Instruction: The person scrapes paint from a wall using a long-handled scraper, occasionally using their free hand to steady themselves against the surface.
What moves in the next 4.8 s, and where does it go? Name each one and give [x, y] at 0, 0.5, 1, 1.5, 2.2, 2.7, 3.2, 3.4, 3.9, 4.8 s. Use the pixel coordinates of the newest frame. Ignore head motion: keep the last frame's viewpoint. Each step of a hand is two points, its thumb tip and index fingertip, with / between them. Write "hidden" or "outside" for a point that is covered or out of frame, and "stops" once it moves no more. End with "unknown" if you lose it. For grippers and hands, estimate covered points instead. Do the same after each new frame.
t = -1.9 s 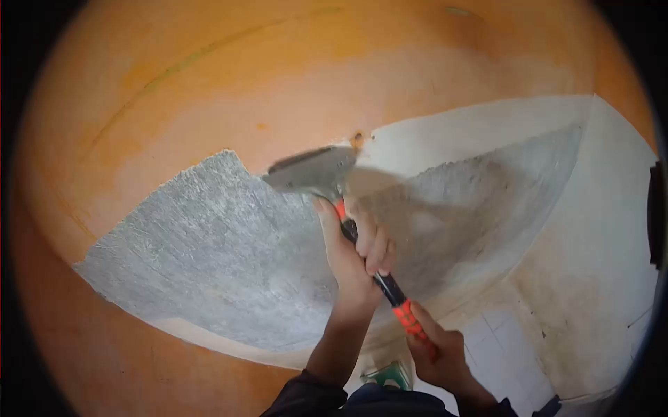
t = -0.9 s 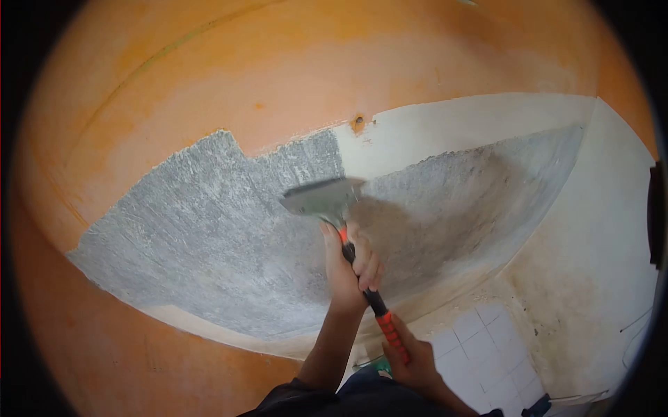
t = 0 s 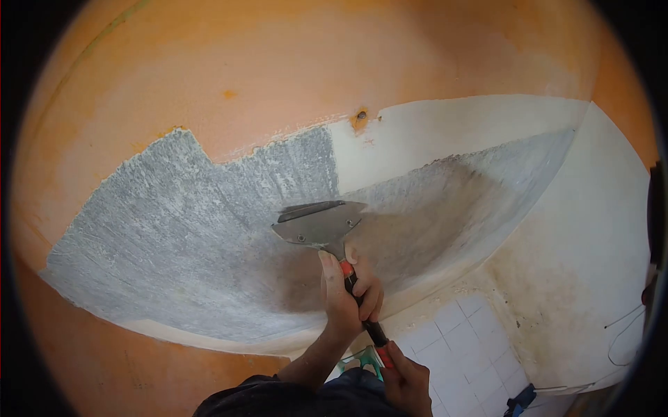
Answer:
long-handled scraper with red and black grip: [352, 284] [356, 281] [357, 275] [357, 273] [353, 274] [354, 271] [355, 264] [353, 265] [355, 263] [351, 240]
left hand: [316, 255]/[355, 259] [324, 253]/[363, 259] [324, 248]/[365, 254] [320, 247]/[366, 252] [315, 246]/[361, 250] [311, 237]/[359, 243] [313, 239]/[360, 247] [315, 237]/[363, 244] [312, 231]/[361, 241] [304, 211]/[357, 221]
right hand: [385, 366]/[388, 342] [392, 367]/[398, 340] [398, 365]/[402, 338] [391, 364]/[400, 336] [390, 363]/[399, 333] [393, 365]/[398, 336] [393, 362]/[401, 332] [393, 361]/[401, 332] [401, 362]/[406, 333] [405, 356]/[409, 323]

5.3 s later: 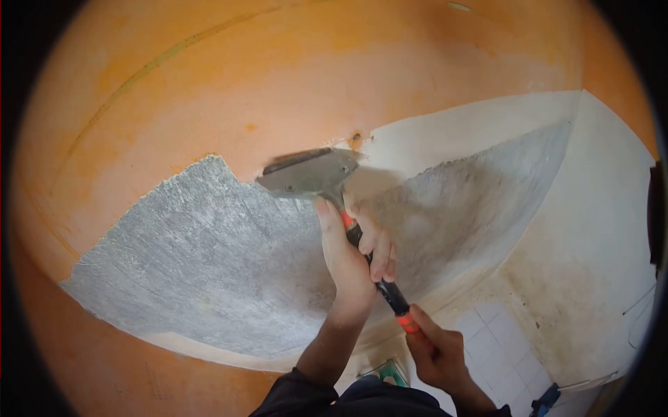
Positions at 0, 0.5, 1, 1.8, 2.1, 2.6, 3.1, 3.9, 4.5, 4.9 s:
long-handled scraper with red and black grip: [355, 236] [358, 276] [363, 278] [362, 274] [361, 272] [359, 260] [359, 254] [356, 247] [352, 237] [354, 250]
left hand: [313, 206]/[357, 211] [327, 251]/[360, 255] [333, 253]/[366, 257] [330, 247]/[365, 251] [329, 247]/[364, 250] [326, 239]/[363, 241] [323, 230]/[361, 234] [318, 224]/[360, 227] [313, 207]/[357, 208] [321, 221]/[360, 225]
right hand: [409, 343]/[413, 309] [392, 358]/[397, 329] [395, 361]/[401, 334] [403, 365]/[408, 337] [404, 365]/[410, 336] [404, 362]/[410, 331] [406, 359]/[411, 329] [409, 358]/[414, 326] [407, 351]/[413, 316] [406, 355]/[412, 323]

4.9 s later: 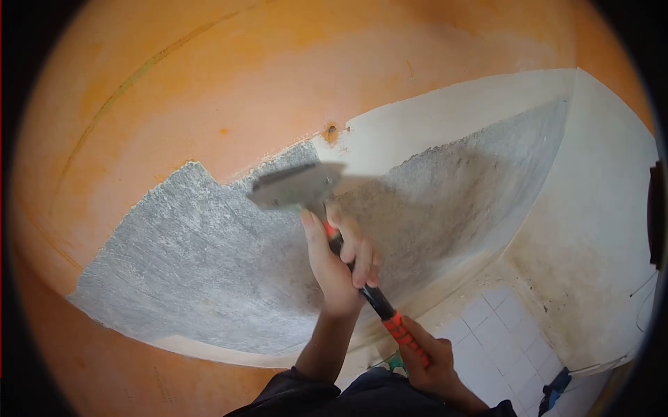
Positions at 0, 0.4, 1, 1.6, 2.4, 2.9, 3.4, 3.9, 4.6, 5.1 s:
long-handled scraper with red and black grip: [336, 244] [348, 264] [349, 261] [345, 254] [345, 250] [343, 249] [338, 239] [337, 228] [356, 270] [355, 267]
left hand: [299, 217]/[338, 219] [315, 244]/[349, 246] [315, 238]/[349, 240] [310, 230]/[347, 231] [307, 225]/[345, 226] [303, 220]/[341, 221] [294, 213]/[336, 211] [290, 201]/[333, 202] [321, 245]/[358, 246] [322, 244]/[355, 245]

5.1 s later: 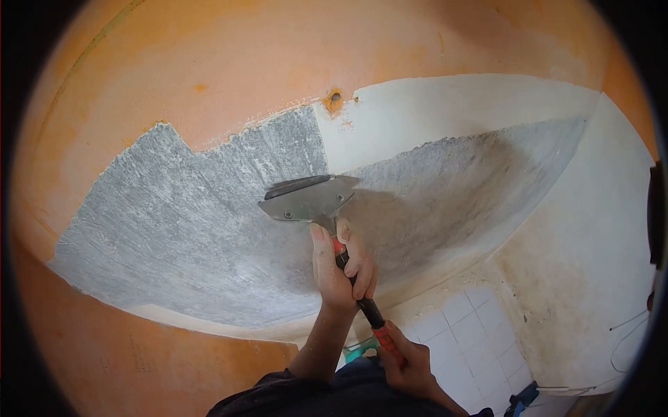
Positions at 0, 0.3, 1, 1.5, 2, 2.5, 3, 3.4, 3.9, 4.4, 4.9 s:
long-handled scraper with red and black grip: [342, 260] [341, 257] [337, 253] [338, 251] [338, 250] [336, 247] [331, 232] [328, 234] [331, 231] [344, 267] [341, 264]
left hand: [307, 231]/[346, 237] [305, 231]/[344, 238] [300, 223]/[339, 229] [298, 220]/[340, 226] [295, 217]/[340, 226] [292, 209]/[337, 218] [287, 198]/[332, 204] [282, 193]/[329, 199] [284, 192]/[332, 200] [312, 240]/[347, 246] [308, 237]/[345, 244]

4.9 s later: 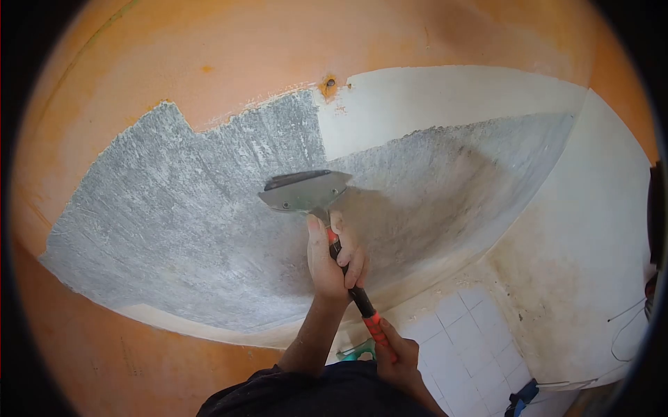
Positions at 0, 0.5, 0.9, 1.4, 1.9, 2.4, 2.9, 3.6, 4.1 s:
long-handled scraper with red and black grip: [336, 251] [337, 242] [341, 247] [339, 248] [339, 238] [338, 226] [334, 219] [333, 216] [333, 201]
left hand: [303, 222]/[340, 227] [300, 212]/[340, 215] [304, 214]/[344, 220] [304, 216]/[342, 219] [301, 206]/[340, 211] [296, 196]/[336, 202] [295, 187]/[336, 192] [291, 180]/[334, 184] [288, 162]/[338, 166]
right hand: [374, 344]/[381, 318] [381, 345]/[388, 316] [384, 347]/[387, 320] [384, 349]/[386, 323] [384, 347]/[390, 318] [391, 344]/[395, 316] [392, 341]/[392, 310] [384, 342]/[389, 311] [395, 339]/[398, 305]

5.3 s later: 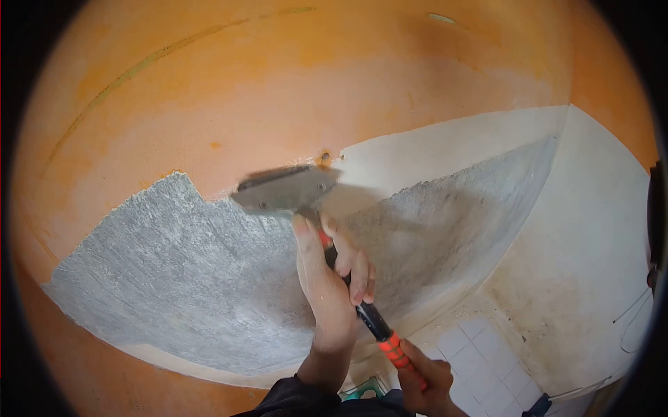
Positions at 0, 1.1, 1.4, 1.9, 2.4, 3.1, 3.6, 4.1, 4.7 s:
long-handled scraper with red and black grip: [332, 256] [335, 260] [334, 252] [338, 279] [344, 299] [344, 296] [342, 294] [339, 290] [337, 287]
left hand: [289, 228]/[335, 227] [295, 229]/[340, 224] [291, 229]/[337, 227] [302, 255]/[341, 257] [314, 277]/[346, 282] [313, 271]/[346, 274] [311, 269]/[345, 274] [307, 263]/[344, 268] [305, 261]/[343, 261]
right hand: [401, 367]/[398, 340] [410, 366]/[405, 339] [414, 369]/[409, 341] [396, 373]/[400, 345] [385, 378]/[386, 350] [390, 374]/[390, 347] [386, 380]/[387, 354] [380, 382]/[384, 355] [387, 379]/[388, 352]

